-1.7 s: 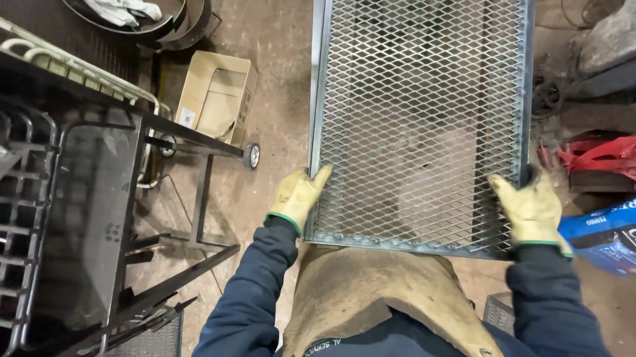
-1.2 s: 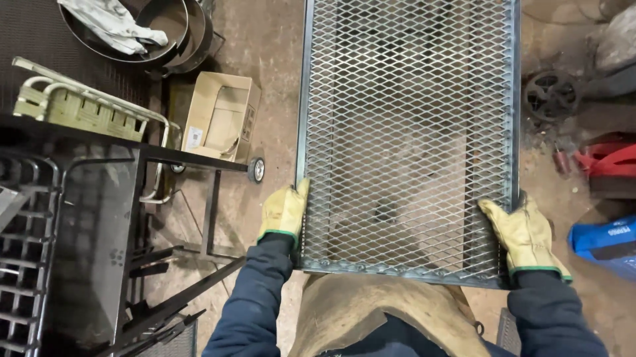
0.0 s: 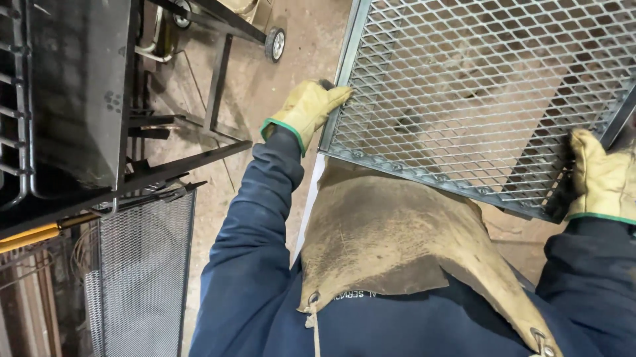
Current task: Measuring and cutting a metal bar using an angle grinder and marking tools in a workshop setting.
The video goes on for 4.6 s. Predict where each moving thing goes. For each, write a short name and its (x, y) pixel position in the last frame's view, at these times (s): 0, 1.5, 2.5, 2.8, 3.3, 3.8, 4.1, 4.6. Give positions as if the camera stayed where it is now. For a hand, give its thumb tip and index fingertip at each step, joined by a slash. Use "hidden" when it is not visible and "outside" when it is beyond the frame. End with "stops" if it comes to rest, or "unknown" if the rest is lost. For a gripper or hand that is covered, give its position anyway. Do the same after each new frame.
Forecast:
framed expanded metal mesh panel: (487, 84) (557, 76) hidden hidden hidden hidden hidden hidden
long thin gray metal bar: hidden hidden (576, 314) (576, 314) (576, 314) outside outside outside
left hand: (337, 99)/(346, 92) (446, 220)/(444, 207) outside outside outside outside outside outside
right hand: (596, 133)/(592, 134) (428, 287)/(428, 293) (351, 337)/(349, 331) outside outside outside outside outside

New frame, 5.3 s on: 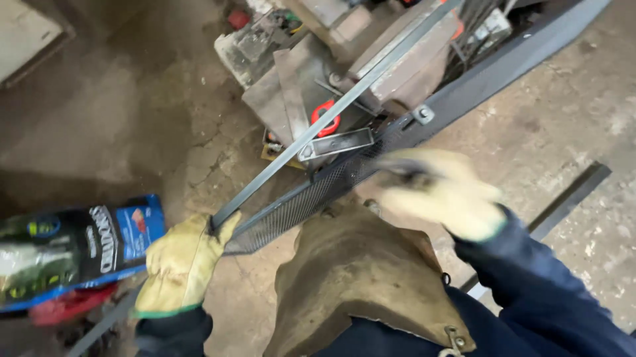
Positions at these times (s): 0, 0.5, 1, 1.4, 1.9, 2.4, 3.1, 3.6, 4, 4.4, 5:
long thin gray metal bar: (273, 169) (257, 181) (259, 179) (260, 177) (265, 175) (274, 141) (297, 135) (355, 79) (379, 45) (393, 41) (390, 51)
clear safety glasses: hidden hidden hidden (377, 193) (326, 81) (311, 77) stops
left hand: (232, 221)/(203, 236) (238, 216)/(211, 228) (236, 215)/(212, 225) (226, 222)/(210, 222) (229, 223)/(207, 228) (211, 222)/(194, 238) (211, 233)/(195, 240) (253, 198)/(228, 206) (289, 202)/(268, 200) (296, 185)/(273, 184) (356, 107)/(323, 123)

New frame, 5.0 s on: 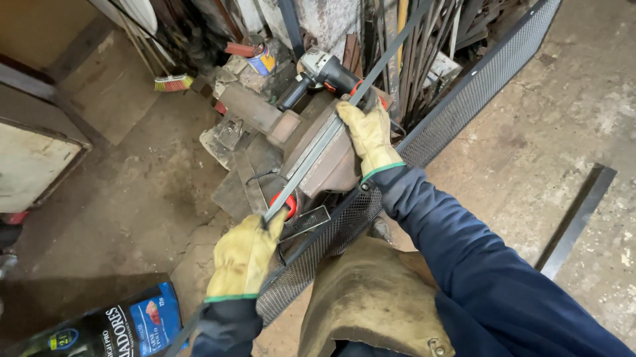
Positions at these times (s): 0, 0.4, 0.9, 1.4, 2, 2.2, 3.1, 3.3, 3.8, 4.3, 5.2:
long thin gray metal bar: (313, 154) (321, 146) (326, 140) (325, 144) (324, 143) (326, 144) (321, 150) (308, 166) (295, 184) stops
steel vise handle: (365, 185) (365, 185) (365, 185) (365, 185) (365, 185) (368, 187) (333, 229) (339, 209) (345, 206) (346, 202) (336, 228)
left hand: (284, 215)/(264, 229) (299, 192)/(278, 205) (279, 206)/(269, 215) (293, 193)/(283, 206) (293, 194)/(284, 204) (294, 193)/(286, 201) (290, 196)/(280, 212) (285, 204)/(278, 216) (277, 268)/(271, 283) (274, 213)/(265, 216) (278, 218)/(271, 213)
right hand: (341, 105)/(346, 96) (342, 106)/(350, 96) (343, 107)/(356, 91) (342, 107)/(354, 93) (404, 163)/(395, 158) (395, 181)/(381, 181) (349, 246)/(339, 232) (317, 281)/(300, 256) (303, 293)/(290, 275) (318, 278)/(310, 258) (340, 189)/(344, 182)

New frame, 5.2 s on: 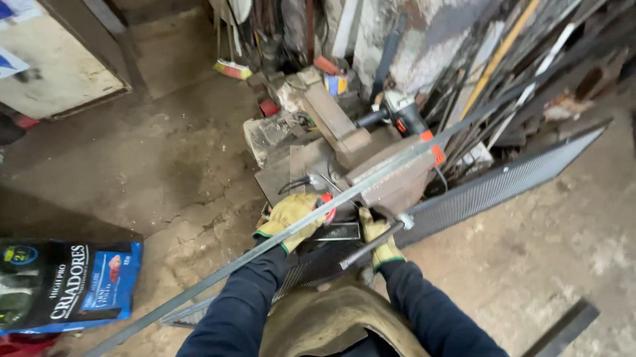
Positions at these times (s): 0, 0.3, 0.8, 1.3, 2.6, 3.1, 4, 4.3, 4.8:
red tape measure: (326, 207) (329, 205) (315, 193) (290, 170) hidden (516, 280) (469, 206) (544, 98) (569, 53)
thin metal scriber: (343, 193) (350, 199) (362, 210) (377, 222) (463, 326) hidden hidden (555, 217) (610, 191)
left hand: (323, 213)/(317, 207) (327, 219)/(317, 201) (322, 208)/(310, 184) (295, 177)/(291, 165) unknown
right hand: (366, 217)/(371, 212) (388, 233)/(381, 236) (403, 234)/(395, 238) (404, 234)/(396, 238) (480, 287)/(466, 293) (573, 275)/(554, 268) (604, 164)/(585, 179) (561, 183)/(550, 195) (610, 169)/(627, 190)

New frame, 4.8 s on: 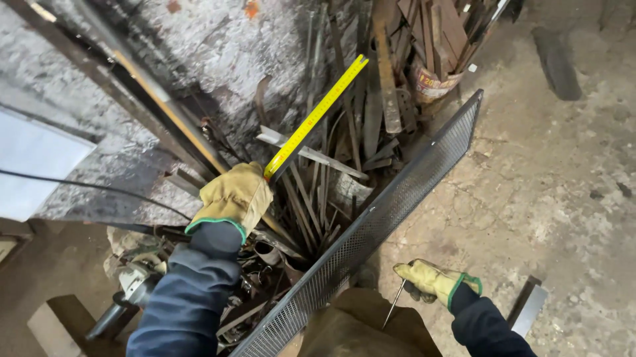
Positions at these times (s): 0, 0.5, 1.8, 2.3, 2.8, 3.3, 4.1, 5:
red tape measure: (261, 181) (267, 176) outside outside outside outside outside outside
thin metal scriber: (395, 301) (396, 295) (314, 338) outside outside outside outside outside
left hand: (262, 180)/(259, 179) (260, 161)/(261, 157) outside outside outside outside outside outside
right hand: (395, 265)/(414, 292) (397, 260)/(419, 288) (334, 326)/(336, 346) outside outside outside (155, 333)/(144, 353) (139, 337)/outside

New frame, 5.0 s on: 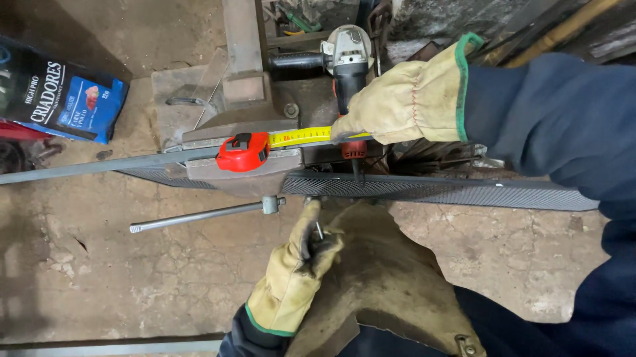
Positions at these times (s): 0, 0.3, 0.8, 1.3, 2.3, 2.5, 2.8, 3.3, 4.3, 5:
thin metal scriber: (320, 232) (330, 208) (270, 247) (329, 206) (332, 204) (334, 206) (343, 205) (355, 206) (347, 203) (345, 207)
left hand: (337, 251)/(320, 212) (345, 239)/(315, 195) (314, 253)/(315, 250) (356, 175)/(350, 155) (359, 180)/(352, 152) (360, 181)/(354, 156) (366, 172)/(362, 155) (370, 176)/(370, 155) (367, 174)/(363, 154) (356, 191)/(350, 173)
right hand: (372, 125)/(339, 135) (374, 124)/(334, 127) (383, 166)/(353, 177) (433, 118)/(430, 139) (437, 78)/(441, 99) (430, 82)/(434, 100) (428, 73)/(437, 90) (410, 54)/(423, 64) (364, 59)/(378, 56) (343, 58)/(356, 50)

